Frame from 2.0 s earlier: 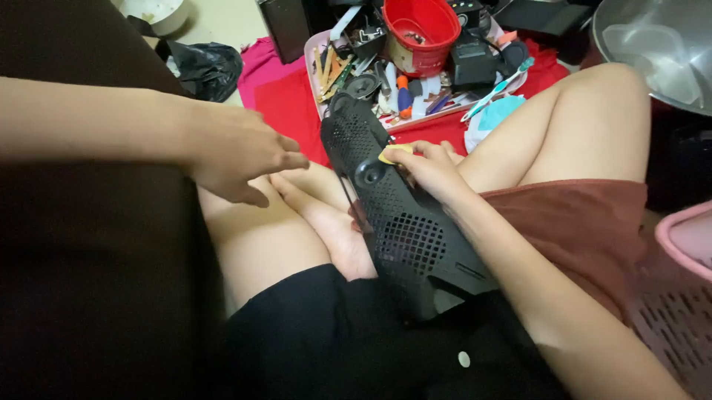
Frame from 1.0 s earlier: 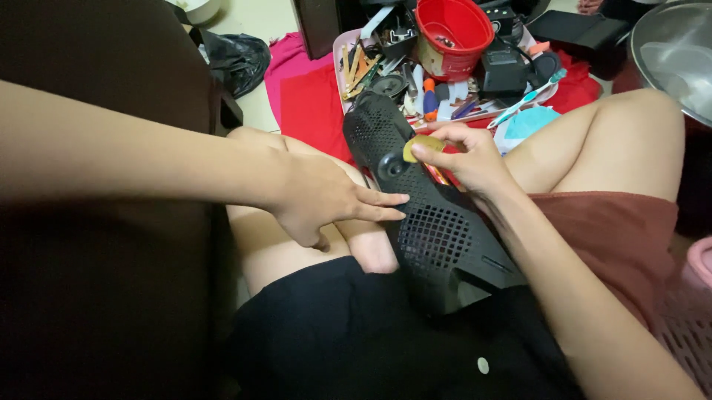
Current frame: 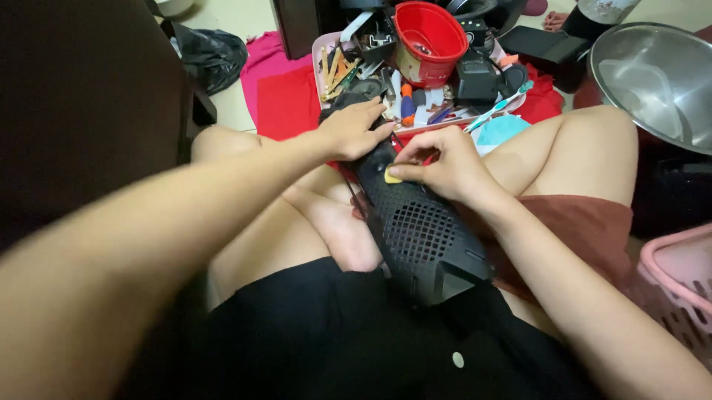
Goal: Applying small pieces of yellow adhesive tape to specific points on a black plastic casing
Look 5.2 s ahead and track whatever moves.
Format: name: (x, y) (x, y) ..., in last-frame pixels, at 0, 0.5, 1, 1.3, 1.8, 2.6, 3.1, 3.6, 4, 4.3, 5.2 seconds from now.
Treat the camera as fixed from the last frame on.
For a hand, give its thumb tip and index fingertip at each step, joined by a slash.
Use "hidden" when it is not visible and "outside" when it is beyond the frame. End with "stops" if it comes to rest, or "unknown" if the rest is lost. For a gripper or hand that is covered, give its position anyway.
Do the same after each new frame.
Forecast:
small yellow tape piece: (393, 174) (375, 162) (376, 161) (376, 159) (377, 158) (387, 163) (384, 162) (386, 173) (393, 181) (388, 171) (393, 182)
left hand: (394, 125)/(384, 107) (375, 122)/(376, 107) (378, 127)/(380, 113) (377, 127)/(382, 113) (379, 128)/(383, 116) (383, 132)/(388, 118) (385, 132)/(389, 119) (387, 133)/(390, 120) stops
right hand: (393, 179)/(396, 164) (378, 163)/(380, 151) (380, 161)/(383, 150) (379, 157)/(381, 146) (380, 158)/(382, 147) (388, 165)/(391, 153) (386, 163)/(389, 154) (384, 176)/(389, 162) (391, 183)/(390, 170) (387, 173)/(390, 164) (391, 184)/(392, 171)

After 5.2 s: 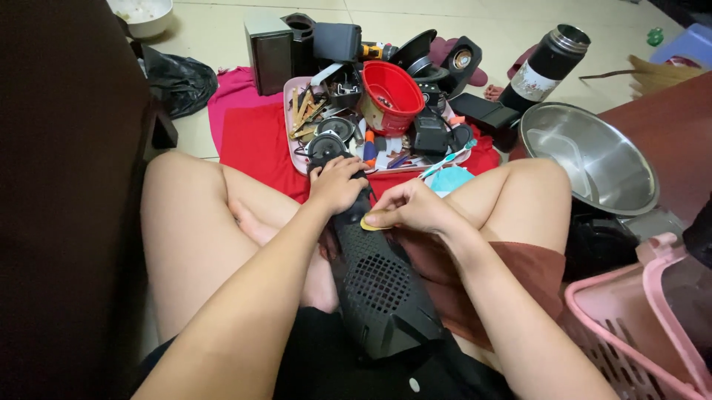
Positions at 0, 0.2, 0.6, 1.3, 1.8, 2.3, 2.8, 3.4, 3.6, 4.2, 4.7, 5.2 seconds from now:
small yellow tape piece: (370, 224) (362, 212) (367, 211) (369, 217) (364, 211) (361, 216) (363, 224) (362, 211) (368, 231) (367, 212) (370, 223) (360, 237)
right hand: (368, 226)/(370, 214) (365, 215)/(367, 206) (368, 212)/(371, 203) (368, 217)/(369, 206) (366, 211)/(368, 202) (360, 217)/(365, 205) (360, 224)/(362, 209) (361, 213)/(367, 203) (362, 231)/(363, 215) (366, 212)/(370, 203) (366, 223)/(368, 210) (358, 240)/(358, 224)

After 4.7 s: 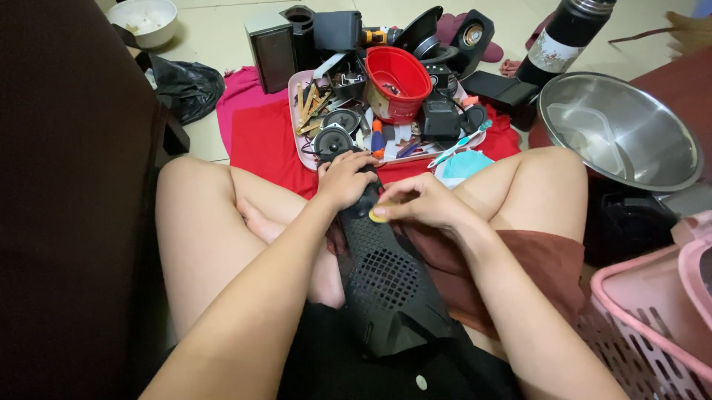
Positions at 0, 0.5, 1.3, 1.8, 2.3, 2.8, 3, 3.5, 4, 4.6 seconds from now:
small yellow tape piece: (379, 214) (369, 230) (368, 233) (357, 198) (358, 180) (357, 170) (362, 174) (374, 171) (372, 174) (369, 174)
left hand: (376, 177)/(378, 162) (376, 177)/(377, 162) (374, 177)/(377, 162) (333, 165)/(317, 156) (335, 173)/(329, 176) (335, 171)/(330, 174) (333, 171)/(329, 174) (343, 174)/(334, 176) (354, 172)/(341, 172) (361, 173)/(339, 170)
right hand: (375, 215)/(377, 201) (367, 232)/(367, 216) (363, 234)/(360, 218) (356, 206)/(357, 173) (352, 181)/(369, 157) (350, 167)/(375, 152) (355, 173)/(381, 150) (375, 169)/(385, 170) (369, 171)/(384, 164) (369, 172)/(387, 164)

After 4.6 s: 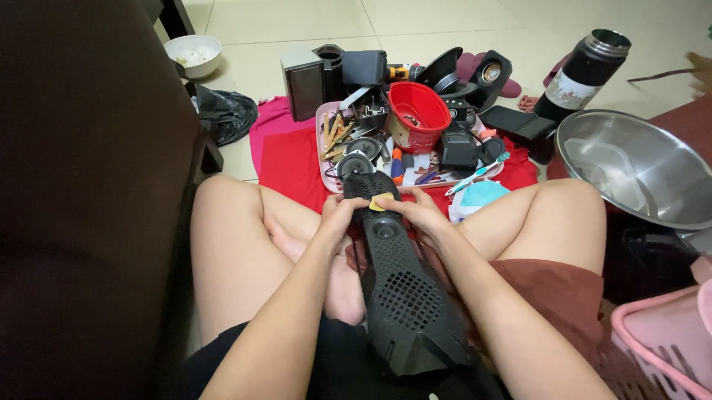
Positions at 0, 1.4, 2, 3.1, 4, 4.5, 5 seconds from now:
black perforated plastic casing: (394, 262) (398, 261) (385, 269) (389, 283) (393, 274) (383, 266) (390, 262)
small yellow tape piece: (380, 201) (382, 200) (392, 199) (403, 206) (402, 196) (381, 190) (386, 196)
small yellow tape piece: hidden hidden hidden hidden (385, 164) (355, 199) (359, 210)
left hand: (374, 199)/(353, 196) (367, 198)/(351, 198) (341, 176)/(324, 173) (417, 180)/(413, 162) (379, 160)/(377, 161) (356, 198)/(344, 211) (356, 205)/(353, 221)
right hand: (381, 199)/(399, 192) (386, 197)/(400, 191) (392, 194)/(399, 193) (397, 200)/(403, 198) (398, 191)/(405, 190) (377, 190)/(386, 194) (381, 194)/(390, 197)

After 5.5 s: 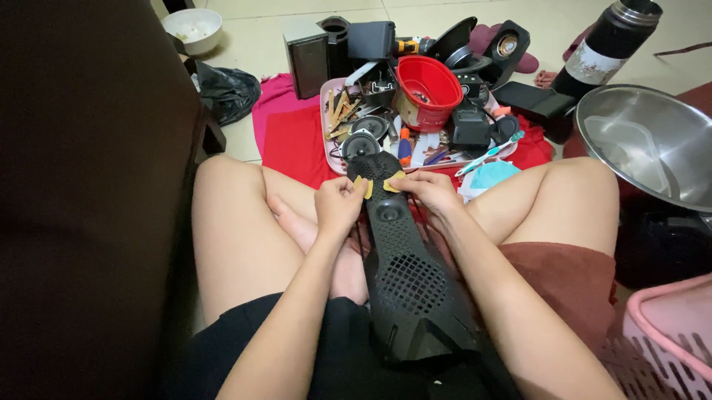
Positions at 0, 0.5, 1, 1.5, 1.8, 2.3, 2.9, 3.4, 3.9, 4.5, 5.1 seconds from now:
small yellow tape piece: (394, 182) (397, 174) (392, 185) (385, 180) (388, 178) (389, 176) (391, 177) (386, 174) (377, 187) (382, 167) (391, 164)
small yellow tape piece: (365, 188) (370, 194) (359, 185) (367, 192) (365, 188) (371, 193) (360, 183) (376, 186) (351, 169) (365, 172) (373, 177)
left hand: (364, 183)/(356, 200) (371, 193)/(360, 202) (359, 184)/(353, 199) (371, 190)/(359, 201) (368, 185)/(357, 197) (375, 193)/(362, 201) (364, 183)/(351, 195) (379, 186)/(352, 189) (356, 169)/(328, 178) (368, 175)/(341, 178) (377, 181)/(354, 182)
right hand: (385, 182)/(395, 185) (391, 175)/(401, 178) (388, 185)/(399, 184) (383, 179)/(402, 173) (387, 178)/(405, 177) (391, 175)/(407, 173) (388, 176)/(404, 172) (387, 172)/(398, 178) (374, 184)/(381, 187) (380, 165)/(395, 178) (385, 160)/(403, 185)

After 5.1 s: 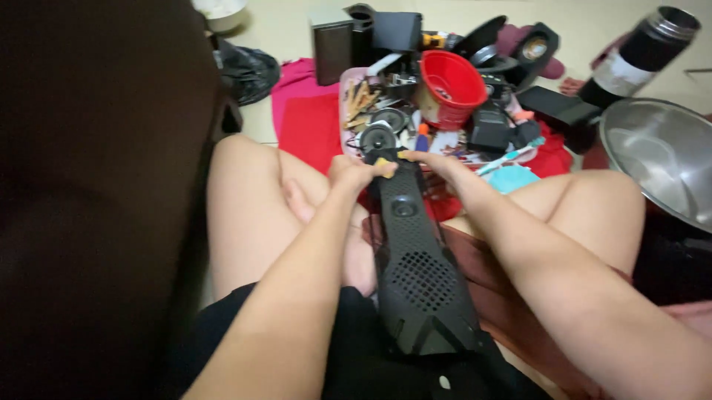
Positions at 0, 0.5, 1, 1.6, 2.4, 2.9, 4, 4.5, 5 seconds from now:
small yellow tape piece: (405, 154) (399, 176) (404, 166) (399, 172) (397, 169) stops
small yellow tape piece: (385, 167) (362, 157) (381, 167) (366, 165) (370, 163) (371, 165) (378, 167) stops
left hand: (388, 171)/(365, 171) (369, 157)/(346, 159) (386, 169)/(359, 166) (372, 164)/(352, 168) (380, 164)/(363, 171) (376, 164)/(355, 169) (390, 168)/(367, 175) (388, 170)/(371, 177) (387, 168)/(373, 171)
right hand: (399, 150)/(415, 177) (398, 174)/(413, 186) (403, 167)/(418, 180) (397, 172)/(408, 184) (398, 166)/(407, 177) (404, 160)/(410, 178) (402, 162)/(407, 176) (405, 162)/(405, 175) (398, 161)/(403, 176)

